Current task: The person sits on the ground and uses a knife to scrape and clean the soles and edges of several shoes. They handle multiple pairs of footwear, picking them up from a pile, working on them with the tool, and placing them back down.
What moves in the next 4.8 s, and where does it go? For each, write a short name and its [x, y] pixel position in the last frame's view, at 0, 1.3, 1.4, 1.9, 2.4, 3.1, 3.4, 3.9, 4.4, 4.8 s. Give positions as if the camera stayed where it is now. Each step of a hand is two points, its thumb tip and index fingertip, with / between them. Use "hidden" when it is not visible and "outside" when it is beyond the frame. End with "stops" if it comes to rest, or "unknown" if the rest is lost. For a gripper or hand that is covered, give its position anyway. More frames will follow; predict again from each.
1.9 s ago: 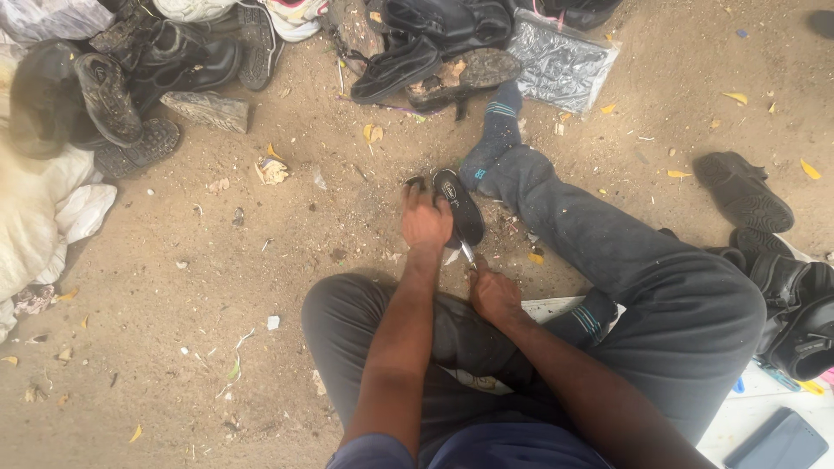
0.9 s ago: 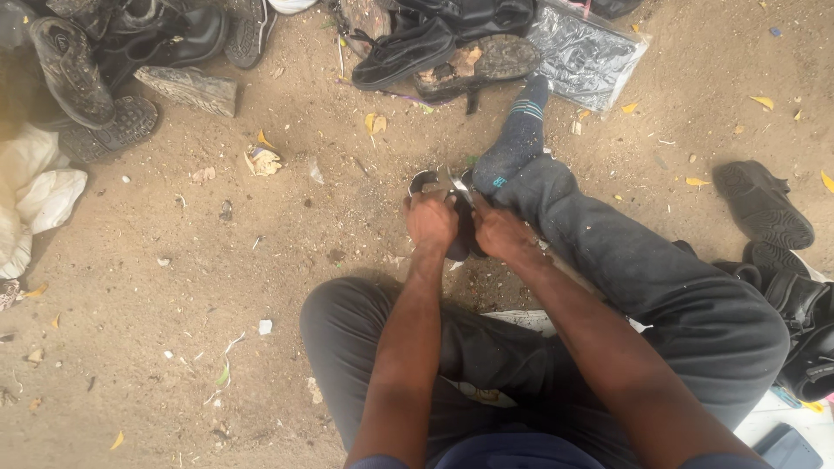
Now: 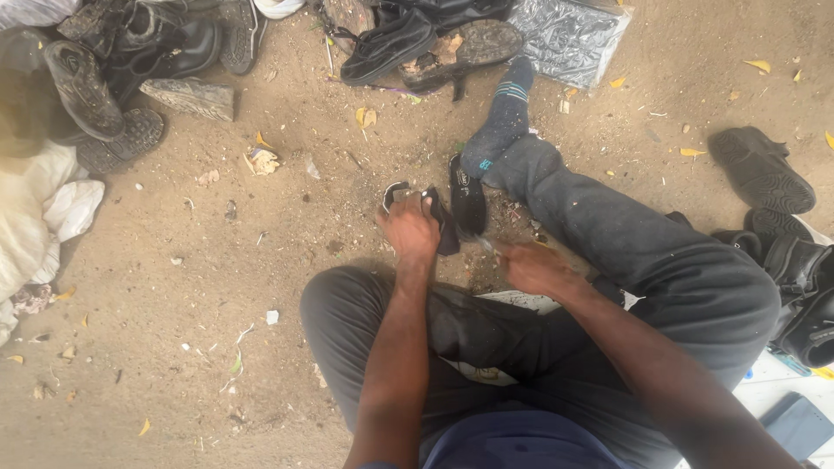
knife with yellow handle: [485, 244] [514, 275] [543, 268] [518, 260] [486, 231] [490, 221] [606, 189] [580, 178] [485, 232] [488, 228]
black shoe upper: [433, 215] [450, 246] [452, 248] [453, 280] [411, 193] [470, 247] [569, 209] hidden hidden hidden
black lace-up shoe with white-stitched sole: [388, 47] [388, 47] [388, 47] [388, 47] [388, 47] [388, 47] [388, 47] [388, 47] [388, 47] [362, 44]
left hand: [425, 200]/[418, 193] [448, 258]/[439, 252] [451, 261]/[443, 255] [432, 287]/[435, 285] [401, 191]/[386, 180] [452, 247]/[451, 218] [427, 228]/[418, 213] [455, 209]/[450, 218] [191, 82]/[194, 82] [422, 39]/[382, 9]
right hand: [501, 258]/[496, 237] [533, 270]/[526, 262] [553, 283]/[542, 265] [545, 277]/[521, 245] [502, 250]/[499, 238] [490, 266]/[497, 226] [564, 243]/[572, 228] [565, 212]/[566, 198] [499, 258]/[495, 233] [502, 251]/[500, 229]

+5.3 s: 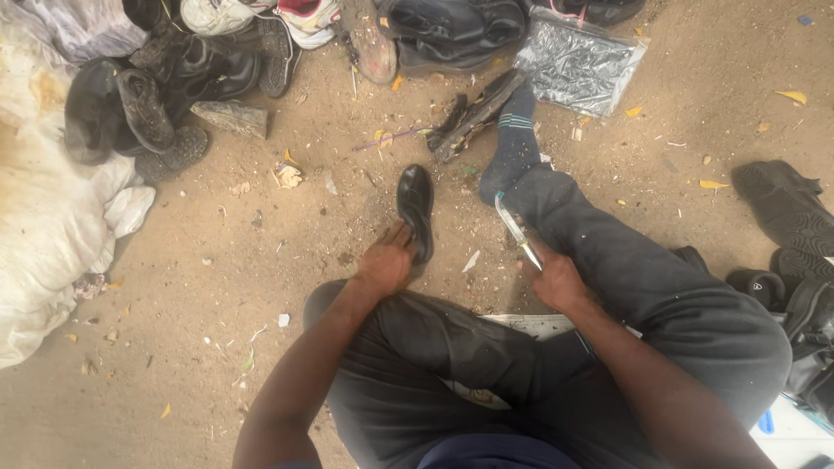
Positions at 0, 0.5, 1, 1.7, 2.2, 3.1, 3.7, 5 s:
knife with yellow handle: [517, 233] [526, 269] [517, 300] [508, 296] [470, 243] [474, 250] [505, 271] [547, 308]
black lace-up shoe with white-stitched sole: [414, 211] [409, 206] [412, 208] [469, 224] [467, 219] [470, 215] [490, 223] [526, 240]
left hand: [414, 259]/[417, 229] [422, 238]/[411, 231] [421, 247]/[411, 234] [453, 246]/[452, 241] [455, 246]/[453, 241] [456, 233]/[457, 233] [486, 246]/[488, 243] [521, 262]/[530, 256]
right hand: [520, 265]/[528, 237] [528, 301]/[540, 270] [521, 331]/[527, 303] [513, 329]/[520, 297] [490, 271]/[490, 245] [503, 294]/[499, 259] [510, 297]/[517, 276] [542, 333]/[550, 317]

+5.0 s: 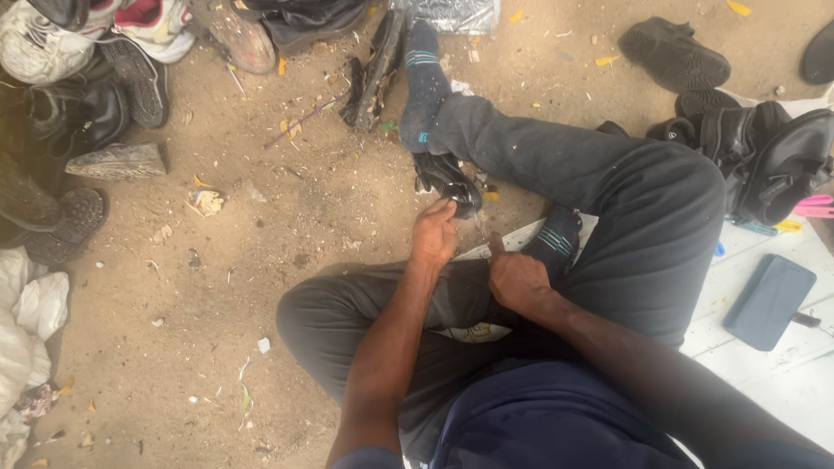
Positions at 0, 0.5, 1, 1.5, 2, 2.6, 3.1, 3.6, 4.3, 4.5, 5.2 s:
knife with yellow handle: [491, 236] [477, 223] [473, 228] [483, 238] [464, 198] [448, 197] [451, 189] [437, 194] [426, 250] [429, 242] [444, 205]
black lace-up shoe with white-stitched sole: [448, 181] [452, 181] [446, 175] [444, 177] [387, 191] [386, 188] [392, 215] [411, 194] [408, 193] [411, 195] [412, 175]
left hand: [452, 203]/[459, 194] [448, 200]/[455, 192] [453, 209]/[462, 194] [459, 216]/[458, 215] [448, 191]/[448, 192] [435, 168]/[433, 166] [431, 169]/[421, 172] [411, 170]/[411, 163] [387, 163]/[389, 160] [408, 174]/[396, 167] [419, 177]/[400, 185]
right hand: [495, 259]/[498, 242] [475, 242]/[483, 228] [463, 242]/[470, 223] [483, 249]/[491, 235] [472, 214]/[468, 196] [456, 214]/[459, 204] [455, 198]/[465, 198] [453, 215]/[452, 197] [446, 264]/[445, 242] [450, 263]/[449, 240] [452, 218]/[449, 203]

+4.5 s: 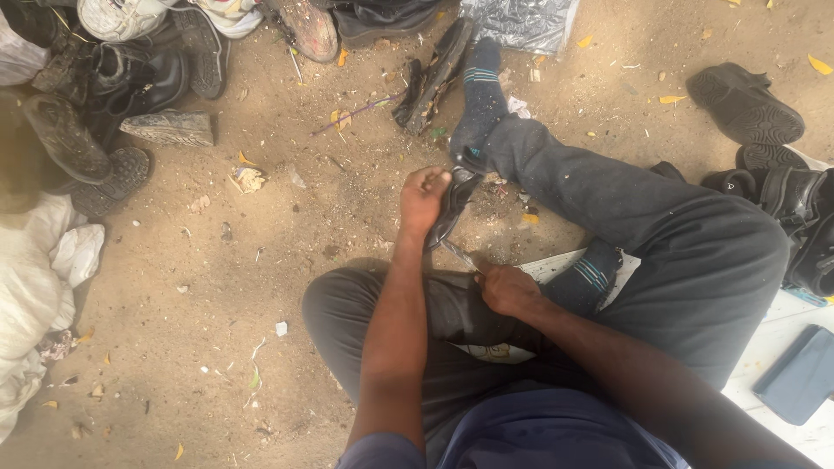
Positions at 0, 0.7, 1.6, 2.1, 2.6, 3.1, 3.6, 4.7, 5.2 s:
knife with yellow handle: [460, 255] [481, 221] [509, 271] [496, 259] [482, 261] [493, 259] [457, 182] [467, 203] [461, 189]
black lace-up shoe with white-stitched sole: [451, 206] [456, 187] [468, 198] [469, 197] [471, 195] [468, 208] [460, 200] stops
black shoe upper with white lining: hidden hidden hidden hidden hidden [435, 185] [434, 200] [442, 209] [446, 213]
left hand: [452, 185]/[440, 175] [461, 189]/[440, 193] [453, 181]/[455, 202] [447, 183]/[452, 199] [442, 185]/[454, 202] [430, 197]/[408, 177] [436, 190]/[418, 187] [438, 188]/[432, 191] [436, 190]/[433, 191]
right hand: [479, 279]/[480, 257] [488, 235]/[487, 219] [520, 304]/[529, 277] [492, 275]/[495, 262] [476, 275]/[488, 258] [490, 272]/[496, 247] [476, 213]/[475, 187] [477, 215]/[477, 203] [472, 207]/[470, 195]

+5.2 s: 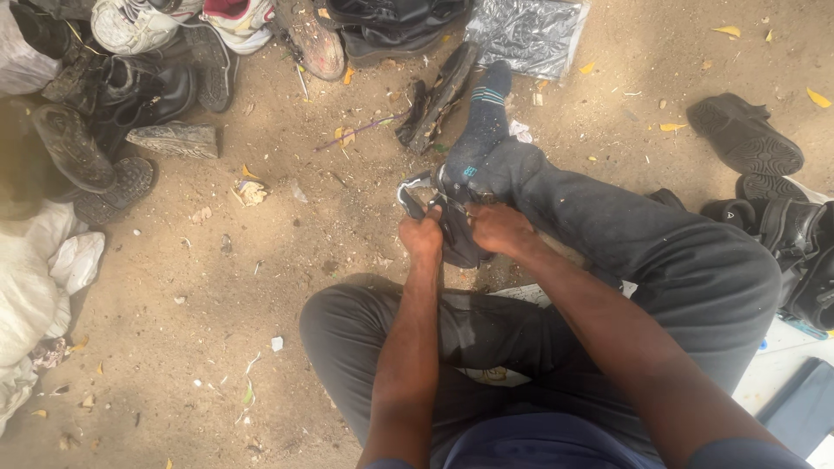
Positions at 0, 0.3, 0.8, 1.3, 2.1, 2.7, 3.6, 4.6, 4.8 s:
knife with yellow handle: [463, 206] [472, 237] [503, 274] [472, 235] [507, 235] [493, 249] [529, 203] [513, 197] [494, 204]
black lace-up shoe with white-stitched sole: [465, 212] [475, 211] [466, 210] [467, 212] [470, 223] [470, 223] [470, 223] [445, 241] [275, 197]
black shoe upper with white lining: [447, 228] [441, 224] [431, 239] [435, 249] [414, 255] [443, 191] [519, 244] hidden hidden
left hand: [438, 205]/[435, 206] [436, 204]/[430, 204] [441, 236]/[433, 228] [437, 244]/[426, 231] [404, 245]/[382, 239] [457, 224]/[434, 196] [478, 266]/[442, 236] [420, 238]/[408, 228] [248, 221]/[234, 222]
right hand: [474, 224]/[472, 211] [485, 248]/[481, 230] [529, 278]/[520, 268] [502, 248]/[496, 243] [520, 249]/[528, 245] [511, 262]/[504, 251] [529, 245]/[527, 227] [519, 228]/[521, 222] [504, 232]/[507, 226]

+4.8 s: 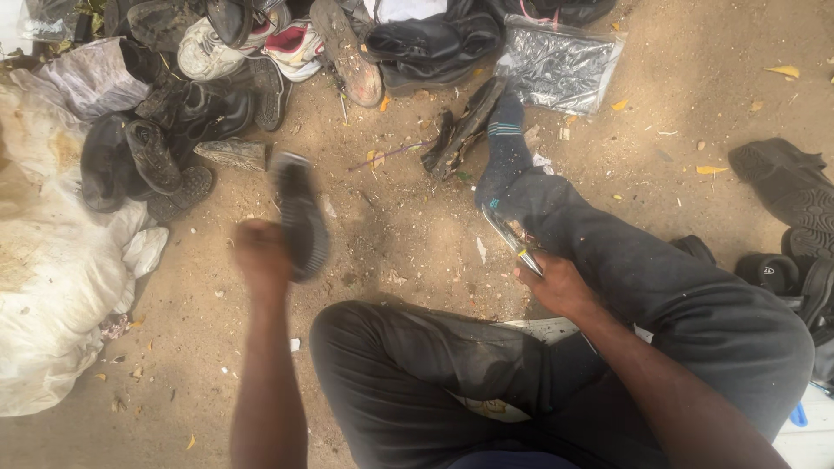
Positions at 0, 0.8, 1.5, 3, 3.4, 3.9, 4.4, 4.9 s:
knife with yellow handle: [511, 240] [508, 242] [487, 280] [466, 251] [459, 259] [448, 270] [453, 295] [509, 259]
worn black strap shoe with muddy sole: [465, 128] [432, 186] [425, 239] [430, 226] [430, 227] [431, 225] [438, 227] [460, 222]
left hand: [277, 234]/[265, 234] [437, 205]/[423, 183] [436, 254]/[432, 238] [440, 243]/[439, 233] [438, 242]/[436, 229] [440, 242]/[433, 229] [438, 248]/[428, 233] [477, 246]/[472, 241]
right hand: [518, 268]/[523, 262] [514, 270]/[522, 265] [506, 301]/[509, 293] [476, 265]/[480, 261] [465, 271]/[467, 269] [455, 288]/[455, 289] [461, 315]/[462, 312] [514, 284]/[513, 287]

